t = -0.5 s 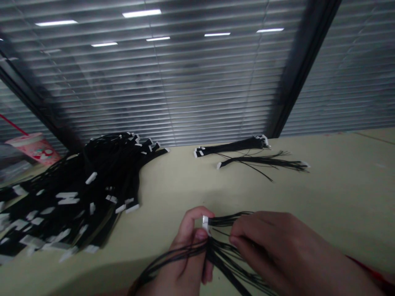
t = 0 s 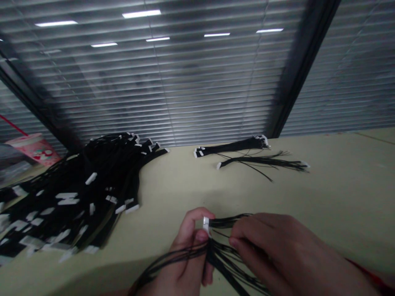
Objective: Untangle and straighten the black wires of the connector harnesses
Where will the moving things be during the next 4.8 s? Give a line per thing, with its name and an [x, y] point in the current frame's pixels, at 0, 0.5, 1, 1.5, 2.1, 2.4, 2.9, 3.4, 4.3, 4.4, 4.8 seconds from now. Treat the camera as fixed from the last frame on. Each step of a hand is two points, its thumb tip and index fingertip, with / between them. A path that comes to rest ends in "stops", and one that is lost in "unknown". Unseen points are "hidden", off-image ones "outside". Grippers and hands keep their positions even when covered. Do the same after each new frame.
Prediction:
black wire harness with white connectors: [215, 247] [216, 250] [220, 253] [211, 235] [218, 248] [218, 247] [216, 241] [215, 243] [216, 249] [217, 251] [224, 262]
right hand: [243, 237]/[238, 252] [240, 239]/[241, 258] [235, 234]/[232, 249] [251, 259]/[249, 274] [230, 257]/[229, 268] [234, 255]/[233, 269] [317, 160]/[314, 185] [249, 214]/[257, 236] [233, 229]/[248, 254] [237, 237]/[255, 263] [236, 246]/[253, 275]

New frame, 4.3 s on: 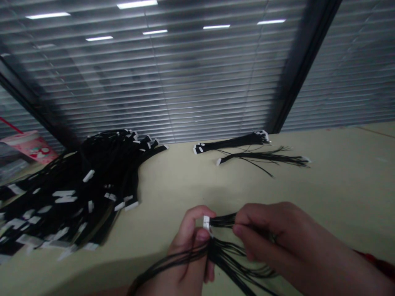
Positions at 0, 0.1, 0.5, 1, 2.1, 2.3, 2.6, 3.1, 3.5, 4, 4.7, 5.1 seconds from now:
black wire harness with white connectors: [216, 245] [217, 248] [224, 258] [208, 229] [213, 233] [212, 234] [213, 240] [214, 244] [216, 248] [217, 249] [211, 234] [212, 239]
left hand: [202, 226]/[214, 225] [207, 227]/[218, 228] [214, 239]/[224, 237] [197, 209]/[202, 205] [199, 216]/[204, 211] [197, 217]/[205, 213] [198, 221]/[209, 219] [200, 224]/[208, 221] [203, 228]/[214, 227] [205, 228]/[215, 224] [198, 218]/[206, 215] [199, 222]/[209, 222]
right hand: [233, 226]/[248, 250] [237, 233]/[255, 258] [236, 242]/[253, 271] [274, 269]/[276, 287] unknown

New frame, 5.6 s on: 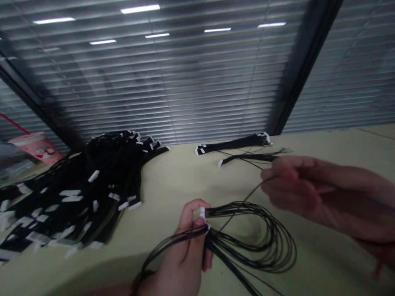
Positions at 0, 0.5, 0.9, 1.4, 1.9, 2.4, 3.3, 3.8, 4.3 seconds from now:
black wire harness with white connectors: [214, 234] [214, 238] [217, 247] [219, 251] [225, 258] [219, 249] [224, 256] [222, 259] [223, 259]
left hand: [200, 219]/[207, 215] [199, 221]/[207, 216] [201, 227]/[212, 225] [208, 230]/[218, 227] [216, 238]/[224, 236] [206, 230]/[213, 224] [217, 238]/[227, 239] [211, 236]/[221, 231] [215, 240]/[222, 233]

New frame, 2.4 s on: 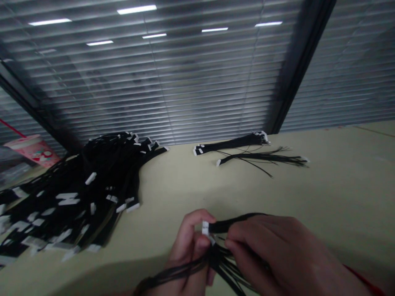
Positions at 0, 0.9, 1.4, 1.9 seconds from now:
black wire harness with white connectors: [217, 250] [222, 256] [220, 259] [221, 260]
left hand: [204, 231]/[212, 225] [215, 238]/[225, 240] [209, 236]/[220, 231] [212, 241]/[220, 234]

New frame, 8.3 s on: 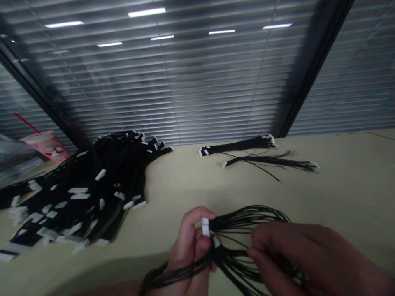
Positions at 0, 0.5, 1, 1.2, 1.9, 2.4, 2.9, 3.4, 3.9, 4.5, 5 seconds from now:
black wire harness with white connectors: [222, 252] [226, 259] [233, 267] [223, 246] [231, 265] [232, 262] [227, 245] [230, 258] [213, 225] [223, 241] [214, 227]
left hand: [203, 230]/[213, 220] [216, 249]/[224, 226] [225, 249]/[234, 241] [212, 228]/[221, 226] [220, 253]/[230, 233] [224, 242]/[232, 231] [219, 223]/[226, 229] [225, 228]/[226, 220] [203, 207]/[202, 200] [211, 219]/[218, 218] [206, 214]/[207, 205]

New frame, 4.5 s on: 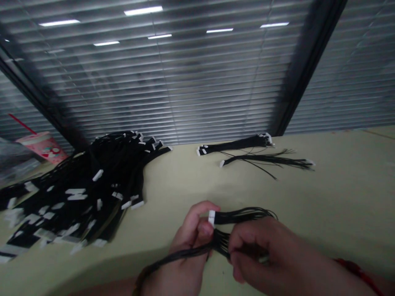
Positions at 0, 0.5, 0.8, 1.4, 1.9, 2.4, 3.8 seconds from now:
black wire harness with white connectors: [220, 238] [211, 225] [215, 236] [216, 232] [219, 232] stops
left hand: [208, 217]/[215, 216] [204, 212]/[205, 203] [202, 219]/[210, 215] [204, 217]/[214, 216] [208, 216]/[214, 219] [208, 218]/[213, 213] [209, 221]/[214, 217]
right hand: [243, 261]/[237, 279] [239, 238]/[226, 247] [230, 260]/[222, 273] [225, 252]/[219, 260] [235, 249]/[228, 254] [235, 243]/[236, 263] [229, 251]/[226, 266]

